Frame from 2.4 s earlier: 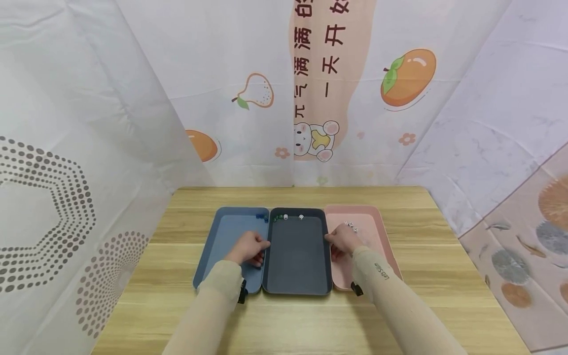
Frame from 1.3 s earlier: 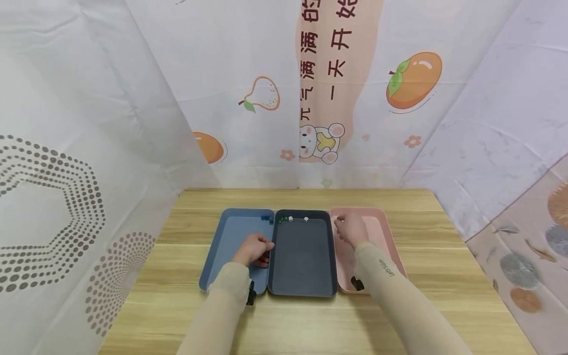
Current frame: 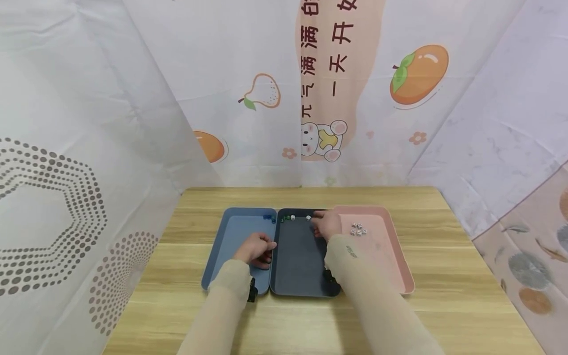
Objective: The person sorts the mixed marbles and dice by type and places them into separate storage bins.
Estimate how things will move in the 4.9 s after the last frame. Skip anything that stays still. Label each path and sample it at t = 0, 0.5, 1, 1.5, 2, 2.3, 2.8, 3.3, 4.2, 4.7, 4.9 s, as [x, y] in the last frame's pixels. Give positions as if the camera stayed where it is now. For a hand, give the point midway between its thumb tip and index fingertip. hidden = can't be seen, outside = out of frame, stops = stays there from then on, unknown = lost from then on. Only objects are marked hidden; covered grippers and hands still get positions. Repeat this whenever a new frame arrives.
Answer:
white die: [308, 218] [308, 218] [308, 217] [307, 219] [307, 221] [305, 225] [305, 228] [306, 225] [341, 214] [359, 217] [365, 218]
right hand: [311, 217] [306, 220] [305, 220] [304, 221] [304, 224] [303, 228] [303, 229] [304, 226] [340, 215] [358, 221] [364, 222]

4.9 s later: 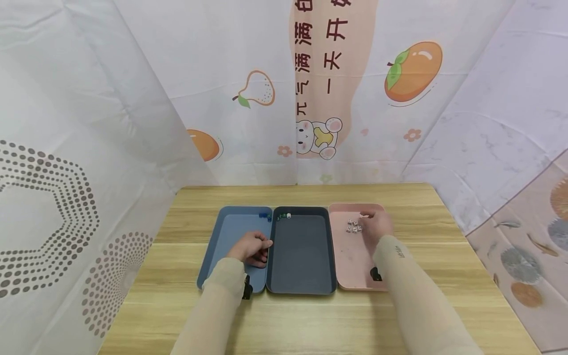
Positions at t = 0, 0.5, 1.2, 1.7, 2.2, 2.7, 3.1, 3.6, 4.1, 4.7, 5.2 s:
right hand: [359, 219] [361, 222] [359, 225] [361, 227] [364, 223] [356, 210] [342, 204] [323, 204] [307, 207] [295, 216] [290, 221]

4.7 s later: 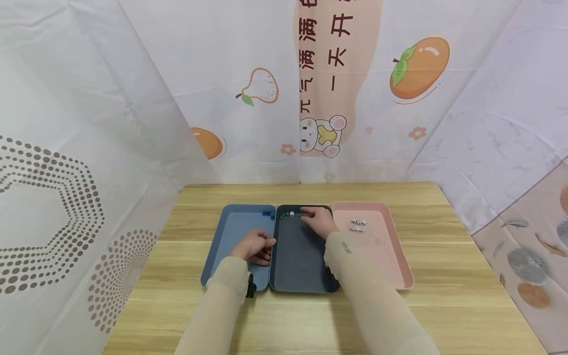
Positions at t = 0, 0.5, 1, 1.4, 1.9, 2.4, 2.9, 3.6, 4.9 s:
white die: [292, 213] [292, 213] [292, 213] [292, 214] [295, 224] [296, 229] [297, 230] [303, 227] [351, 223]
right hand: [299, 214] [294, 219] [290, 220] [289, 222] [293, 228] [294, 231] [294, 231] [300, 229] [350, 228]

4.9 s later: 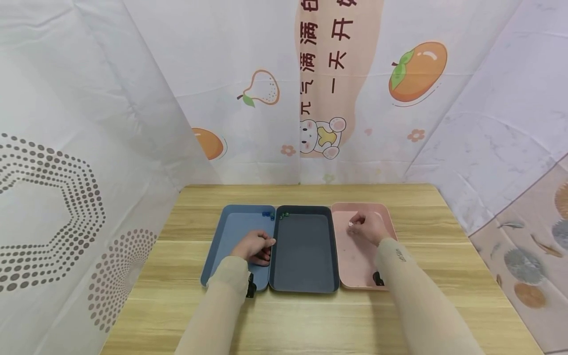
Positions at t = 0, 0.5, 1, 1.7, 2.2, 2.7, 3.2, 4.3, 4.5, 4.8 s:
white die: [351, 224] [353, 230] [354, 237] [353, 236] [353, 236] hidden hidden hidden hidden hidden
right hand: [349, 229] [352, 235] [353, 242] [353, 240] [353, 233] [337, 239] [333, 243] stops

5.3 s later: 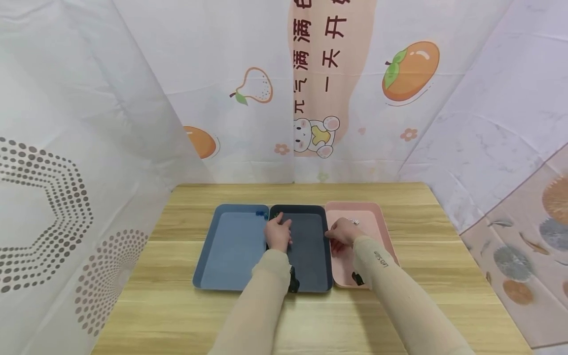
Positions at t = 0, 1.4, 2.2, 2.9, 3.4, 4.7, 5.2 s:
green die: hidden [290, 217] [308, 219] [317, 229] [319, 231] hidden hidden
left hand: [284, 217] [289, 216] [308, 220] [318, 227] [321, 232] [299, 207] [266, 206]

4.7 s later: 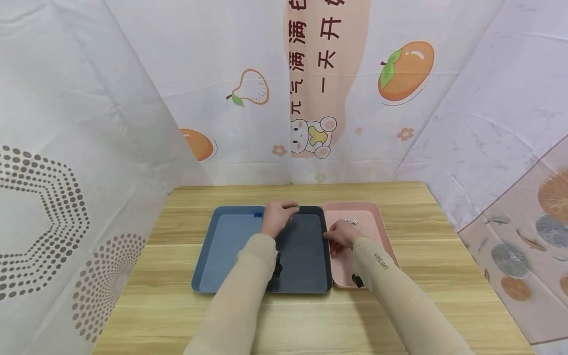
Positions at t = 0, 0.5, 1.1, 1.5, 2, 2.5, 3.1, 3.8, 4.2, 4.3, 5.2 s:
left hand: [297, 208] [264, 208] [254, 215] [252, 219] [253, 222] [248, 222] [256, 208] [282, 212] [280, 214] [280, 215] [284, 221]

